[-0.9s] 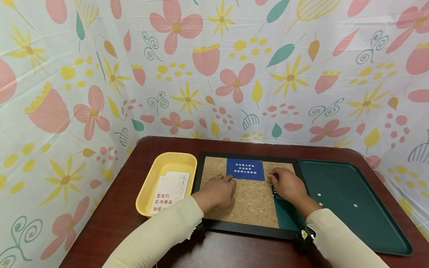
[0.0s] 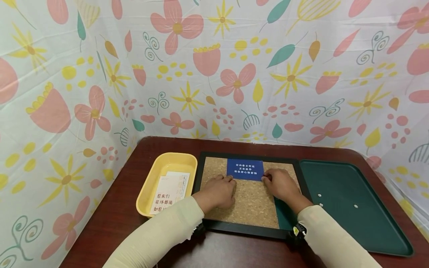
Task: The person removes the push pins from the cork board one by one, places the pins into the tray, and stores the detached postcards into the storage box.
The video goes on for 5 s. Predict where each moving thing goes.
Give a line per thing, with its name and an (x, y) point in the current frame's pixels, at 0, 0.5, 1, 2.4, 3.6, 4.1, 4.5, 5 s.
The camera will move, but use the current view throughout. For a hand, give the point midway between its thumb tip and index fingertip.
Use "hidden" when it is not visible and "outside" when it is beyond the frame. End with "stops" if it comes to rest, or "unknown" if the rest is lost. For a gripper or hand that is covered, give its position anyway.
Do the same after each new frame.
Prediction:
blue postcard: (245, 170) (245, 166) (246, 165) (246, 170) (244, 175) (238, 178) (232, 182) (224, 185)
left hand: (241, 190) (241, 190) (241, 192) (195, 161) (156, 173) stops
right hand: (270, 177) (271, 172) (272, 170) (276, 172) (274, 171) (268, 171) (260, 170) (251, 169)

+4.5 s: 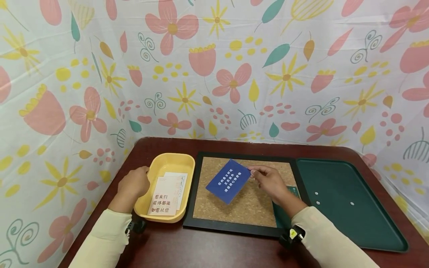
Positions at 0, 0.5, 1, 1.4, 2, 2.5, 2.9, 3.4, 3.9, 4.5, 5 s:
blue postcard: (229, 182) (219, 184) (209, 185) (202, 185) (192, 188) (186, 189) (169, 190) stops
left hand: (154, 174) (154, 173) (153, 173) (154, 173) (153, 173) (154, 173) (153, 173) (153, 174) (152, 174) (164, 168) (182, 169)
right hand: (257, 169) (248, 169) (239, 168) (231, 169) (223, 171) (219, 171) (218, 170) (223, 172) (227, 172) (239, 172) (249, 171)

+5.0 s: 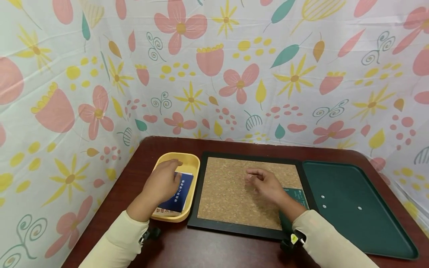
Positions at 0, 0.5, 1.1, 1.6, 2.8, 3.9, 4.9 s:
left hand: (188, 169) (204, 176) (219, 184) (235, 196) (261, 217) (279, 234) (289, 239)
right hand: (255, 173) (261, 174) (270, 173) (277, 174) (288, 182) (285, 197) (284, 198)

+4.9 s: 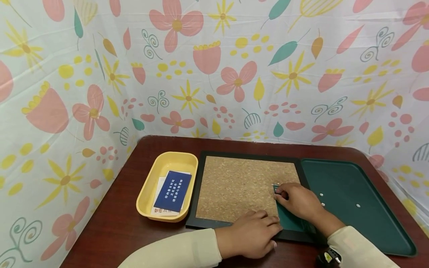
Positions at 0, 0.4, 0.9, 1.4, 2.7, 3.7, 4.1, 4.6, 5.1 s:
small round push pin: (275, 194) (275, 195) (275, 194) (275, 194) (281, 191) (297, 192) (302, 192) (307, 195) (314, 196)
right hand: (283, 197) (283, 198) (283, 197) (283, 197) (289, 194) (305, 195) (310, 196) (315, 197) (321, 198)

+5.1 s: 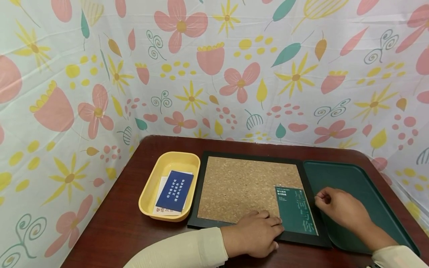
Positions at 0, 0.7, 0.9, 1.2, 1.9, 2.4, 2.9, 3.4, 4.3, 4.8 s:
dark green postcard: (295, 210) (295, 210) (295, 210) (295, 210) (295, 210) (295, 210) (292, 209) (291, 209) (289, 204) (290, 200)
small round push pin: (316, 198) (324, 200) stops
right hand: (324, 200) (332, 203) (333, 203) (333, 204) (323, 207) (316, 209) (313, 210) (311, 210) (311, 202) (312, 202)

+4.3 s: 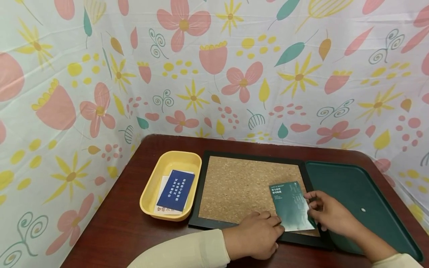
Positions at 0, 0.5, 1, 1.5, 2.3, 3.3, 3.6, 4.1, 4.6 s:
dark green postcard: (292, 206) (292, 202) (291, 200) (288, 198) (284, 199) (272, 196) (267, 195) (260, 192) (252, 191)
left hand: (288, 239) (284, 232) (260, 203) (240, 192) (181, 172) (157, 178) stops
right hand: (313, 203) (314, 203) (313, 202) (310, 201) (305, 202) (295, 198) (290, 196) (283, 194) (274, 192)

